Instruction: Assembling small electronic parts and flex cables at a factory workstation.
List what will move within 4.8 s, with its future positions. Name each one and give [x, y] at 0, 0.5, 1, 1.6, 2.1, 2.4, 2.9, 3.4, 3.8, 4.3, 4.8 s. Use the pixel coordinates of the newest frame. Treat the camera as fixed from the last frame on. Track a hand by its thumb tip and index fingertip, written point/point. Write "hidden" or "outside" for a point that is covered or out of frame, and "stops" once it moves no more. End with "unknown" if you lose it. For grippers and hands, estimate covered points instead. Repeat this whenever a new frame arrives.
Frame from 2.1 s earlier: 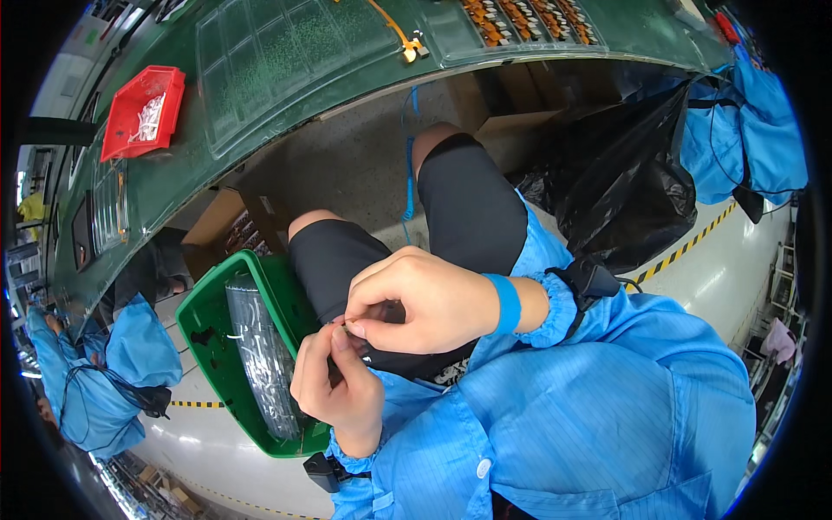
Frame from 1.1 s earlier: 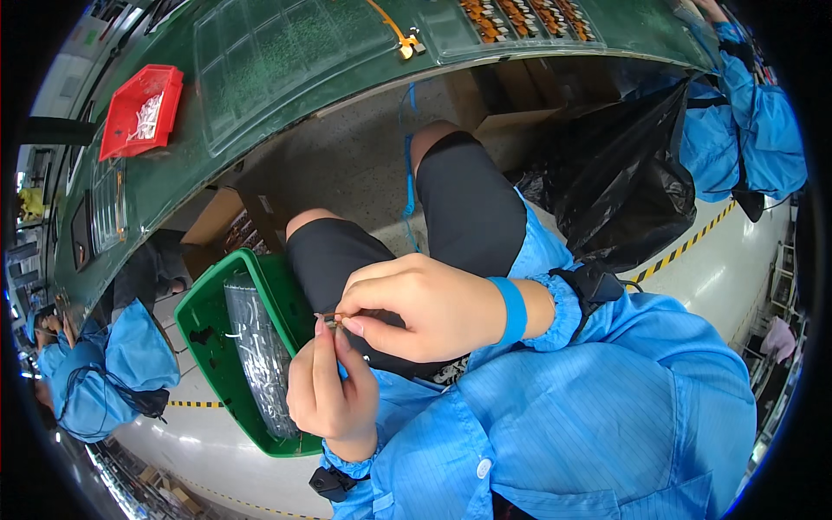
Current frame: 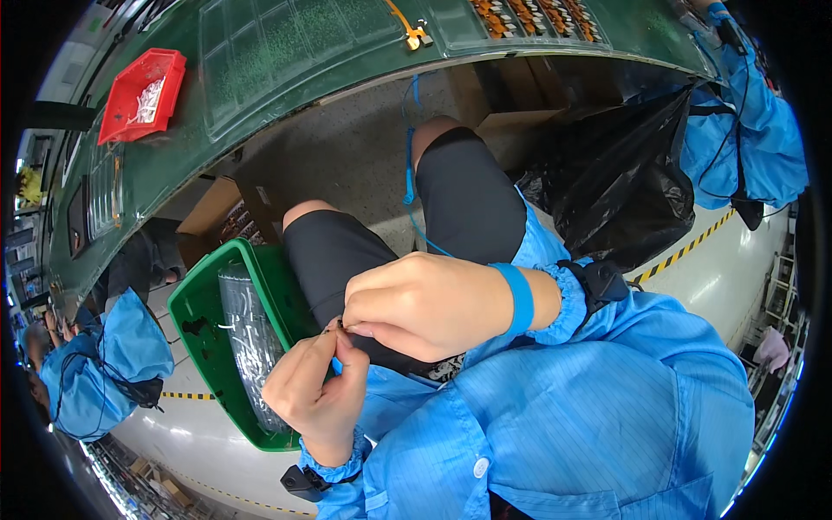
orange flex cable: [335, 326] [347, 302] [330, 256] [267, 265] [224, 268] hidden [43, 199] [80, 172] [91, 178] stops
left hand: [333, 336]/[331, 326] [282, 347]/[289, 337] [268, 408]/[267, 420] [294, 285]/[310, 270] [250, 250]/[257, 238] [139, 245]/[139, 234] [80, 213]/[82, 209] [112, 180]/[114, 177] [106, 183]/[108, 185] [113, 220]/[112, 221] [114, 220]/[110, 218]
right hand: [373, 338]/[367, 331] [366, 309]/[361, 320] [338, 243]/[329, 258] [332, 273]/[327, 260] [325, 281]/[320, 271] [291, 289]/[281, 268] [353, 263]/[353, 261] [368, 262]/[368, 263] [374, 265]/[374, 266] unknown

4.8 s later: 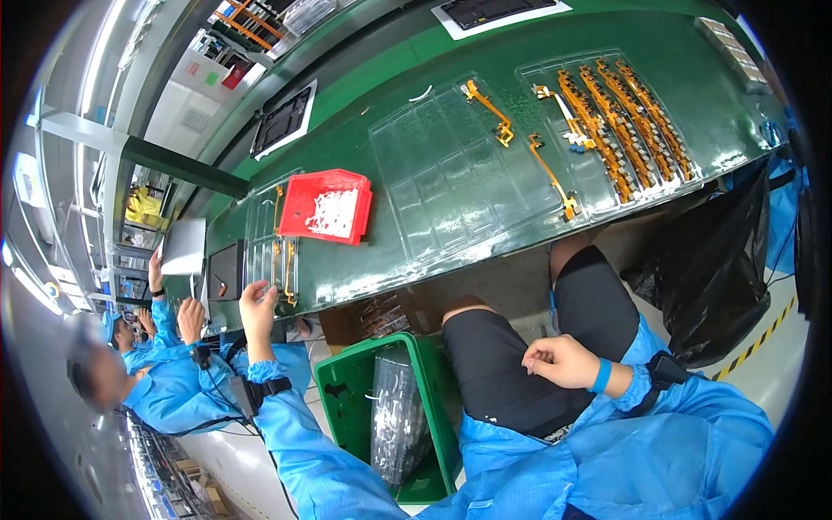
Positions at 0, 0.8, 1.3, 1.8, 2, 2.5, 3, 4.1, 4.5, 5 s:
orange flex cable: [553, 175] [553, 175] [553, 175] [542, 151] [534, 154] [553, 171] [580, 159] [575, 154] stops
orange flex cable with white backing: [490, 110] [485, 115] [479, 115] [482, 107] [475, 109] [473, 108] [482, 110] [482, 130] [485, 141] [479, 138]
orange flex cable: [493, 109] [486, 115] [479, 114] [481, 104] [474, 105] [472, 104] [480, 106] [483, 119] [489, 127] [492, 130]
left hand: [271, 288]/[266, 285] [492, 144]/[481, 132] [484, 142]/[472, 141] [480, 125]/[471, 127] [474, 125]/[465, 126] [474, 124]/[467, 127] [478, 125]/[471, 129] [471, 145]/[467, 148] [473, 151]/[473, 155] [469, 154]/[471, 154]
right hand: [527, 365]/[524, 366] [556, 333]/[557, 332] [558, 331]/[558, 331] [546, 197]/[548, 177] [535, 195]/[540, 185] [549, 151]/[540, 142] [575, 150]/[564, 145] [485, 138]/[484, 142] [493, 150]/[493, 151] [493, 149]/[494, 154]

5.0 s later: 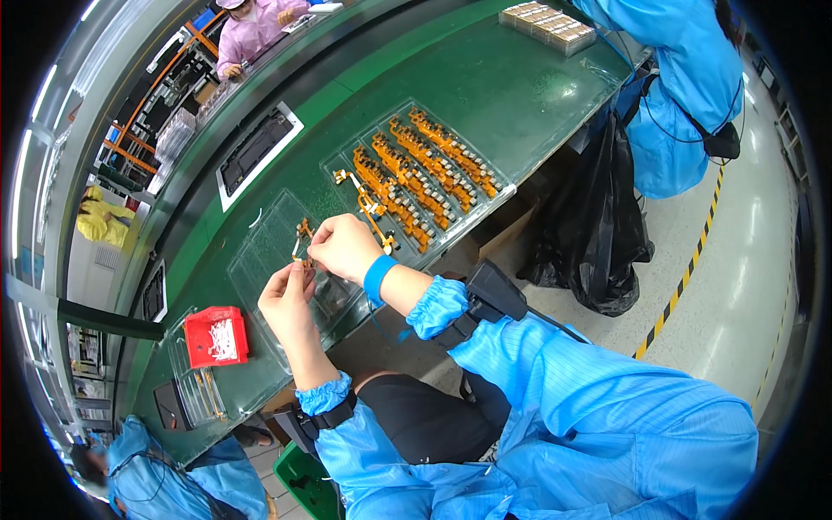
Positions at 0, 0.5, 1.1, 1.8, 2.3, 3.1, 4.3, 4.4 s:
orange flex cable with white backing: [298, 247] [282, 265] [221, 323] [229, 459] [277, 468] [361, 494] [383, 494] [384, 496]
left hand: [294, 264]/[298, 261] [274, 287]/[278, 282] [201, 363]/[203, 346] [215, 501]/[215, 493] [258, 506]/[264, 501] [345, 512]/[340, 502] [388, 493]/[384, 498] [385, 496]/[384, 501]
right hand: [314, 250]/[317, 253] [323, 249]/[323, 248] [329, 262]/[329, 256] [299, 251]/[306, 240] [327, 343]/[327, 372] [379, 477]/[363, 467] [391, 490]/[378, 490] [388, 493]/[375, 490]

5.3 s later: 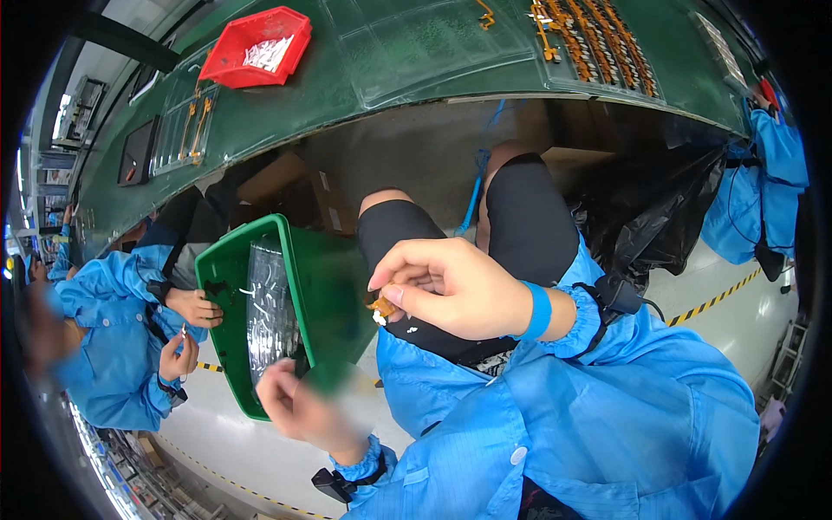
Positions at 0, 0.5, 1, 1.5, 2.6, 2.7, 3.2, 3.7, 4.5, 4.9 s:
orange flex cable with white backing: [383, 305] [382, 326] [386, 324] [387, 323] [393, 319] [396, 328] [388, 292] [398, 298] [407, 272] [390, 301]
left hand: [291, 370]/[283, 363] [382, 339]/[375, 343] [381, 334]/[370, 339] [288, 348]/[287, 348] [377, 336]/[379, 342] [380, 330]/[379, 338] [364, 316]/[353, 305] [390, 313]/[390, 297] [279, 389]/[283, 399] [308, 348]/[306, 318]
right hand: [387, 298]/[373, 291] [388, 315]/[374, 305] [393, 321]/[385, 311] [393, 310]/[381, 306] [416, 278]/[407, 270] [416, 264]/[412, 247] [419, 301]/[411, 301] [422, 314]/[417, 306] [439, 277]/[426, 277] [423, 301]/[415, 302]

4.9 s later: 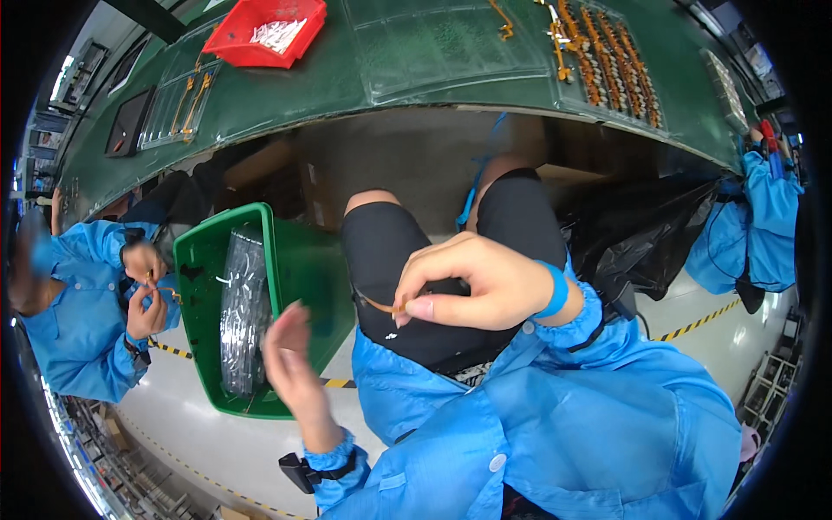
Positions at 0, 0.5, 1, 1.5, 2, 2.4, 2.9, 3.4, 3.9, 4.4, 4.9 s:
orange flex cable with white backing: [381, 307] [426, 332] [421, 304] [408, 295] [410, 299] [411, 311] [395, 294] [368, 289] [381, 289] [415, 282] [424, 287]
left hand: [287, 345]/[286, 312] [394, 334]/[407, 332] [397, 307]/[392, 290] [399, 290]/[397, 280] [395, 303]/[397, 282] [396, 307]/[403, 294] [219, 358]/[219, 352] [251, 357]/[255, 360] [372, 304]/[376, 292] [403, 291]/[405, 288] [404, 293]/[410, 289]
right hand: [417, 310]/[407, 310] [461, 317]/[450, 314] [462, 272]/[457, 259] [417, 305]/[427, 309] [432, 304]/[431, 304] [434, 317]/[435, 315] [420, 299]/[407, 304] [392, 289]/[379, 299] [408, 296]/[393, 300] [428, 297]/[434, 301] [439, 304]/[435, 301]

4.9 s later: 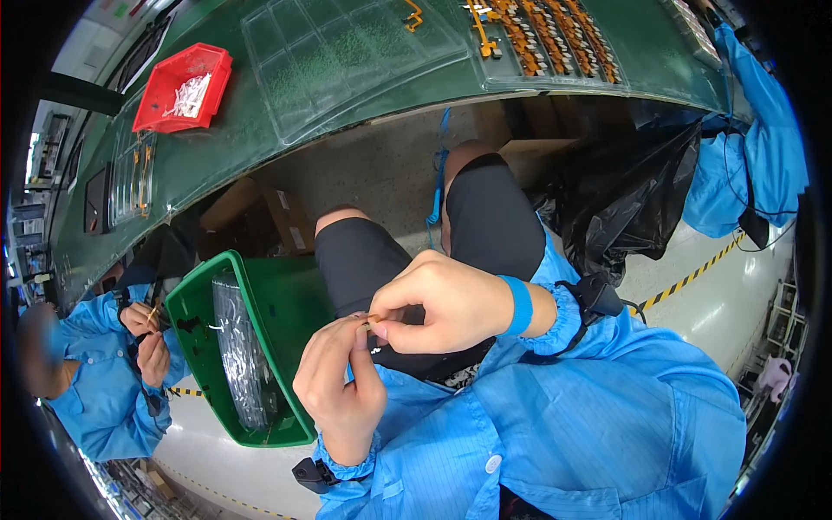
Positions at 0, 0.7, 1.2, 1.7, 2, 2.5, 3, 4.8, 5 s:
orange flex cable with white backing: [370, 320] [366, 310] [358, 316] [365, 328] [375, 286] [353, 263] [333, 282] [139, 133] [135, 141]
left hand: [353, 329]/[358, 323] [355, 318]/[357, 308] [353, 324]/[346, 309] [353, 332]/[353, 326] [245, 355]/[245, 345] [258, 404]/[260, 418] [325, 339]/[364, 306] [133, 126]/[138, 129] [130, 128]/[132, 130]
right hand: [387, 335]/[385, 331] [383, 326]/[382, 328] [389, 332]/[382, 320] [403, 335]/[391, 322] [389, 301]/[378, 312] [356, 278]/[339, 279] [341, 300]/[328, 293] [400, 270]/[410, 272] [398, 272]/[407, 274]

